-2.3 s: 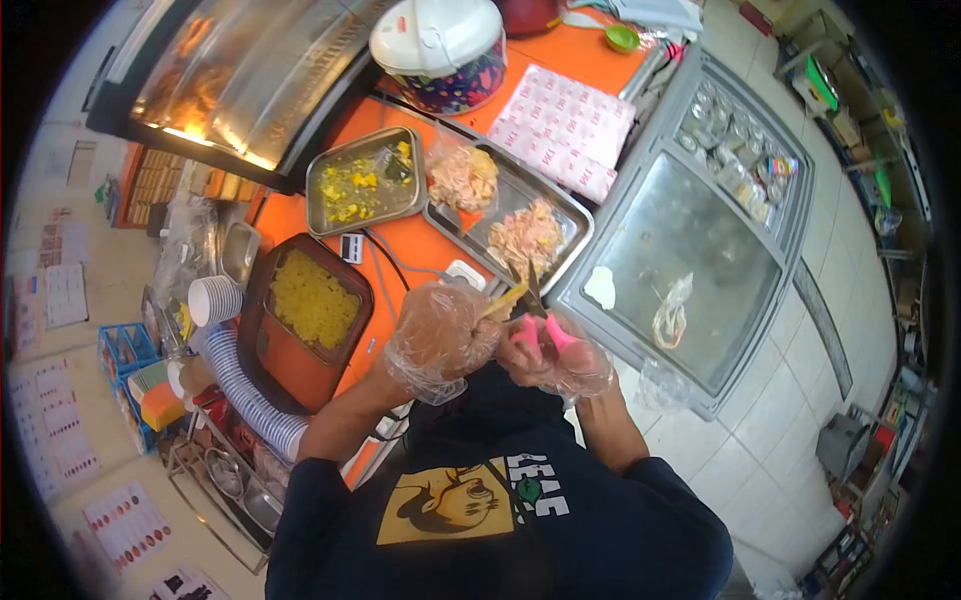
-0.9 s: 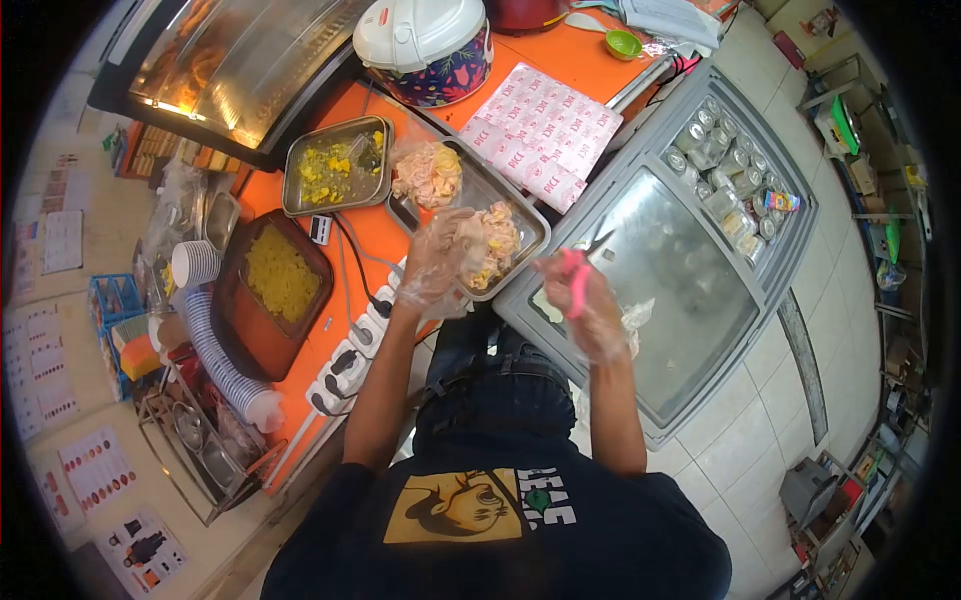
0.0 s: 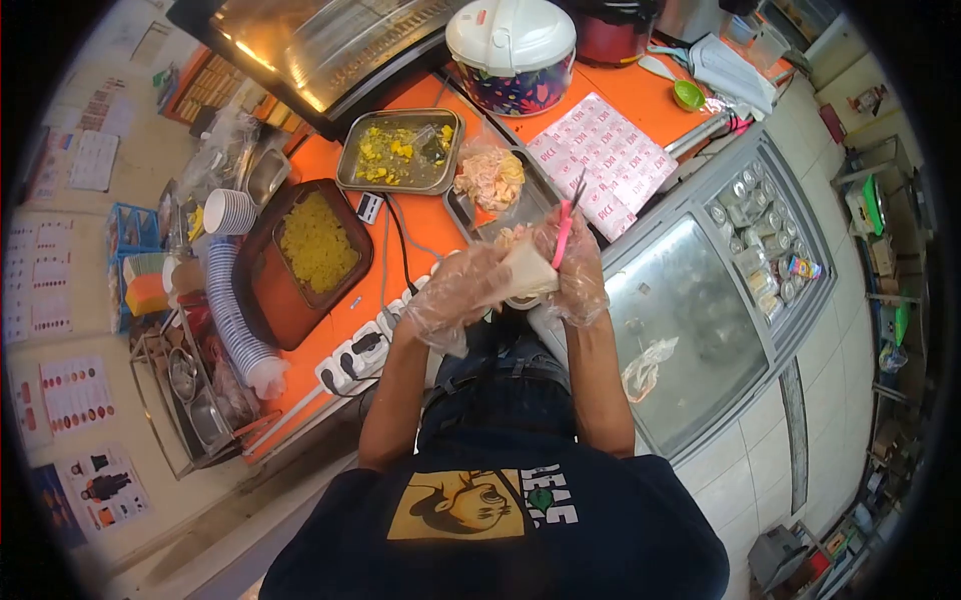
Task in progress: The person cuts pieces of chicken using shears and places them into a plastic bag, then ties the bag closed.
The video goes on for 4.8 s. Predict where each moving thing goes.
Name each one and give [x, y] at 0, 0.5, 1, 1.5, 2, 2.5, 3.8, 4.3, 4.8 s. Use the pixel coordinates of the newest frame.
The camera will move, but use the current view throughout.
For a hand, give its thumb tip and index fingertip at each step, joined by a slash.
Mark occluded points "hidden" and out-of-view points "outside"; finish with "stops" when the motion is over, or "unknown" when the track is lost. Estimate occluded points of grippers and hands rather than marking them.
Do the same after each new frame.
pink-handled kitchen shears: [568, 220] [590, 240] [502, 322] [555, 296] [562, 302] [571, 303] [564, 328] [555, 315] [545, 323]
pale piece of raw chicken skin: [526, 270] [525, 276] [485, 267] [520, 278] [533, 279] [544, 267] [524, 301] [517, 301] [523, 310]
left hand: [505, 270]/[507, 269] [486, 274]/[477, 279] [483, 234]/[480, 229] [528, 295]/[540, 269] [537, 285]/[557, 275] [545, 311]/[547, 285] [516, 360]/[535, 302] [533, 336]/[517, 327] [521, 335]/[511, 324]
right hand: [537, 230]/[551, 215] [570, 243]/[580, 239] [502, 347]/[485, 343] [530, 309]/[486, 324] [585, 302]/[514, 318] [599, 314]/[551, 343] [588, 327]/[532, 355] [568, 314]/[559, 350] [583, 336]/[551, 361]

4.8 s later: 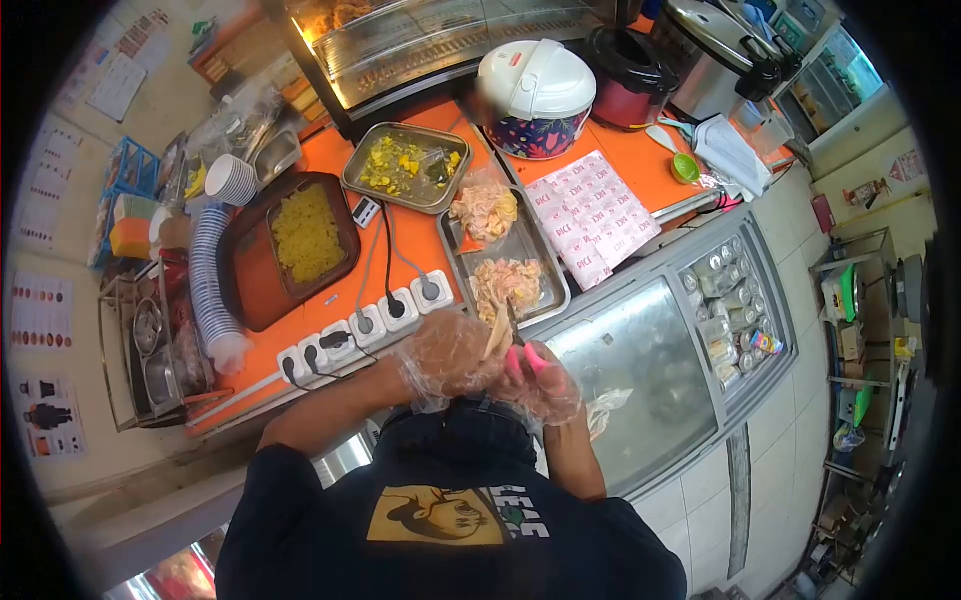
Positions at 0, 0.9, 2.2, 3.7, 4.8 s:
pink-handled kitchen shears: [517, 342] [511, 328] [486, 337] [496, 330] hidden
pale piece of raw chicken skin: [497, 330] [486, 313] [470, 337] [483, 325] hidden
left hand: [491, 351]/[483, 341] [474, 334]/[474, 314] [454, 357]/[451, 342] [483, 351]/[473, 338] [507, 265]/[501, 261]
right hand: [550, 358]/[515, 378] [548, 358]/[498, 363] [519, 355]/[470, 366] [544, 352]/[495, 374] [453, 469]/[473, 413]

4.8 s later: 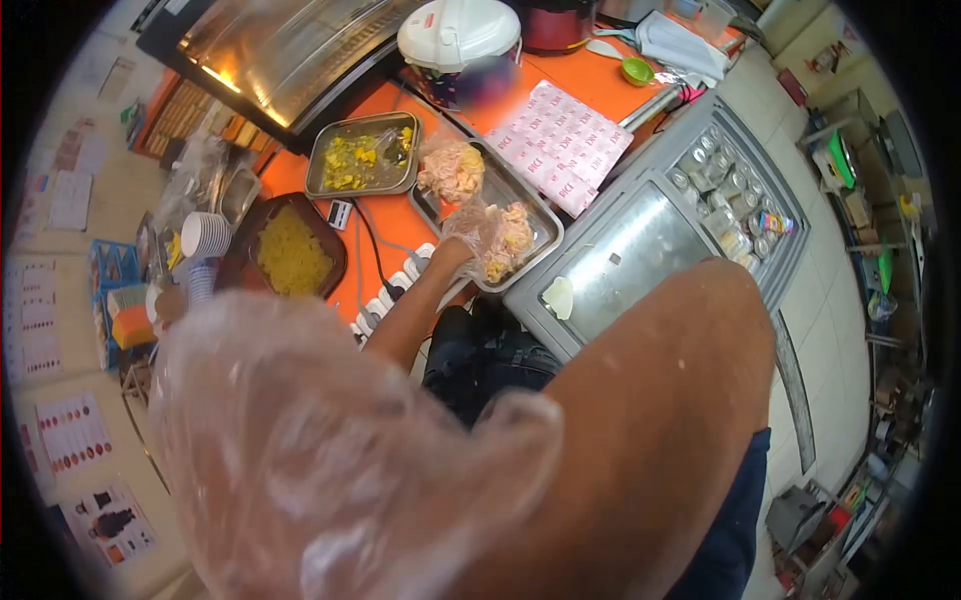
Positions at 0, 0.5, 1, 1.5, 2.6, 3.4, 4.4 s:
pink-handled kitchen shears: hidden [516, 284] [501, 199] [509, 206] [303, 175] [361, 152] [404, 148]
yellowish piece of raw chicken skin: hidden hidden [476, 202] [418, 204] [290, 210] [324, 202] [374, 210]
left hand: [489, 216]/[482, 214] [496, 216]/[482, 210] [479, 203]/[483, 195] [385, 191]/[401, 179] [257, 216]/[276, 173] [296, 224]/[312, 208] [338, 220]/[352, 230]
right hand: [457, 430]/[450, 360] [521, 315]/[546, 258] [497, 205]/[502, 189] [504, 217]/[503, 206] [300, 195]/[305, 161] [342, 170]/[355, 142] [401, 174]/[400, 136]

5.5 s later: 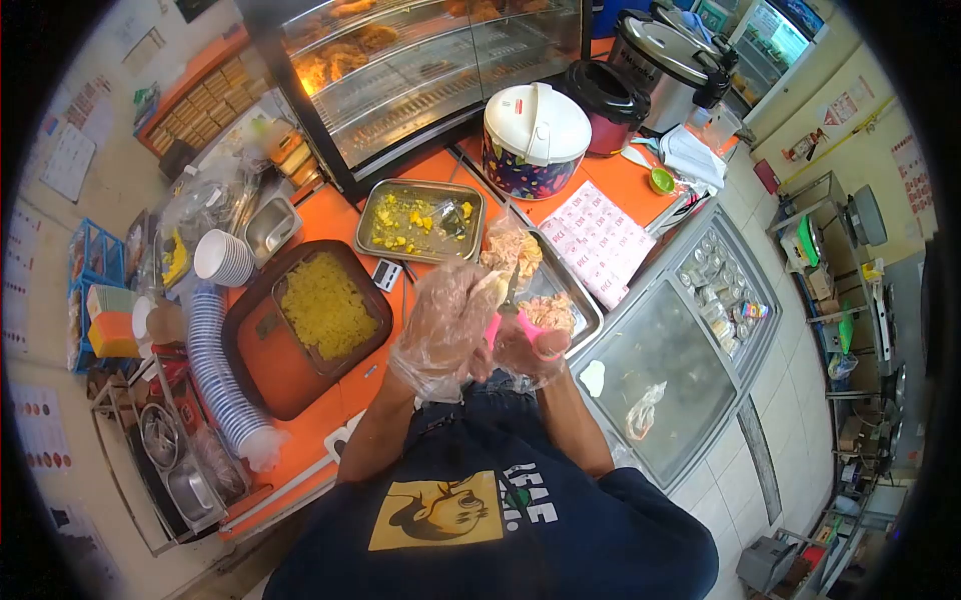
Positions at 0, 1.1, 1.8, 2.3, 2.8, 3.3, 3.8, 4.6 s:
pink-handled kitchen shears: [508, 309] [499, 322] [501, 337] [507, 349] [510, 349] [510, 347] [503, 346] [514, 344]
yellowish piece of raw chicken skin: [494, 285] [480, 305] [481, 328] [484, 328] [490, 338] [485, 323] [479, 316] [491, 336]
left hand: [491, 288]/[487, 272] [479, 326]/[475, 322] [483, 349]/[476, 347] [481, 351]/[493, 327] [486, 358]/[491, 323] [475, 342]/[482, 326] [487, 318]/[493, 317] [506, 356]/[493, 338]
right hand: [563, 341]/[485, 354] [505, 346]/[487, 358] [522, 343]/[493, 373] [542, 363]/[504, 381] [542, 355]/[511, 390] [548, 380]/[512, 386] [519, 373]/[494, 376] [554, 358]/[510, 388]

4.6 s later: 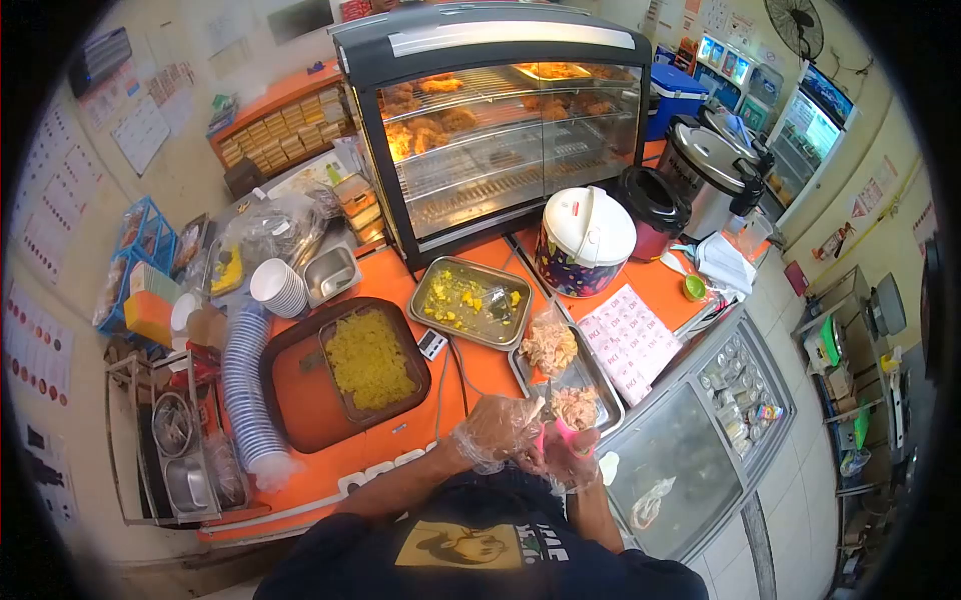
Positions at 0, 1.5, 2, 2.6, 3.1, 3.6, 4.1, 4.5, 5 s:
pink-handled kitchen shears: [550, 420] [604, 440] [667, 440] [704, 457] [711, 451] [723, 464] [656, 377] [642, 337] [644, 350]
yellowish piece of raw chicken skin: [530, 411] [549, 477] [577, 409] hidden hidden hidden hidden hidden hidden
pinkish piece of raw chicken skin: hidden hidden hidden hidden hidden hidden [593, 316] [606, 329] [628, 390]
left hand: [541, 430]/[531, 413] [538, 483]/[535, 476] [586, 415]/[584, 401] [582, 407]/[583, 391] [555, 370]/[550, 367] [559, 335]/[561, 324] [604, 306]/[605, 309] [586, 314]/[592, 315] [625, 378]/[605, 389]
right hand: [582, 435]/[538, 458] [625, 452]/[591, 461] [685, 465]/[636, 468] [712, 475]/[673, 476] [716, 468]/[682, 468] [728, 481]/[695, 477] [641, 367]/[650, 360] [625, 337]/[640, 321] [640, 367]/[641, 343]

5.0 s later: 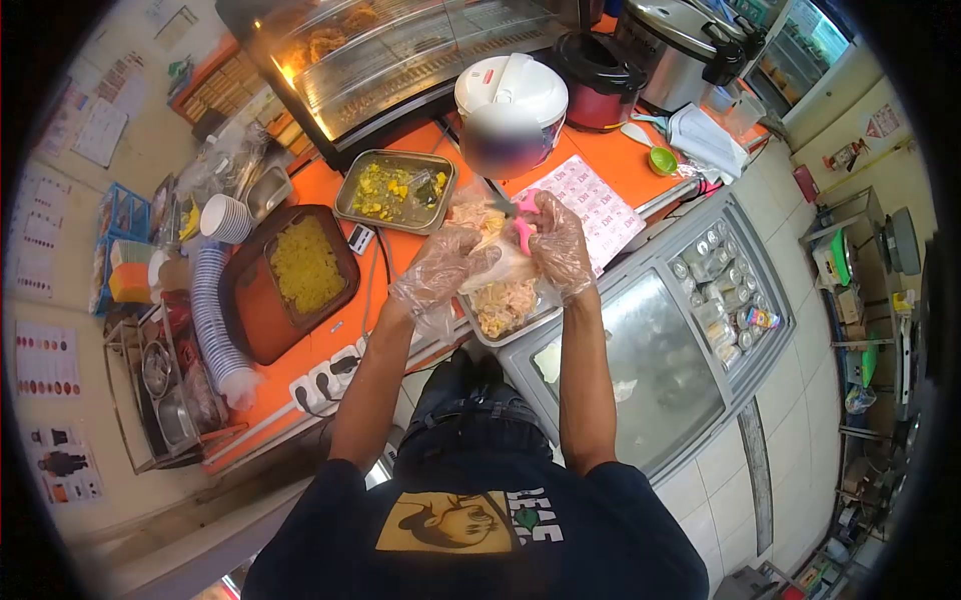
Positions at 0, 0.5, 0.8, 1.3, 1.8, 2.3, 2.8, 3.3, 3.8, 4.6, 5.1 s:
pink-handled kitchen shears: [521, 214] [500, 302] [527, 302] [535, 320] [532, 325] [520, 332] [510, 359] [497, 305] [496, 293] [448, 306] [448, 357]
pinkish piece of raw chicken skin: [502, 265] [506, 252] [510, 277] [516, 300] [514, 309] [489, 307] [472, 283] [480, 281] [484, 260] [443, 270] [438, 323]
left hand: [494, 250]/[471, 264] [502, 253]/[497, 262] [516, 278]/[515, 264] [518, 317]/[519, 309] [521, 332]/[509, 331] [506, 342]/[503, 311] [478, 282]/[478, 269] [483, 290]/[463, 303] [471, 268]/[469, 273] [447, 272]/[470, 252] [442, 339]/[458, 329]
right hand: [517, 236]/[518, 205] [528, 315]/[463, 328] [574, 320]/[496, 327] [554, 328]/[529, 354] [564, 342]/[508, 365] [542, 332]/[515, 367] [541, 387]/[491, 390] [542, 331]/[473, 351] [532, 316]/[471, 338] [485, 358]/[432, 351] [468, 388]/[437, 389]

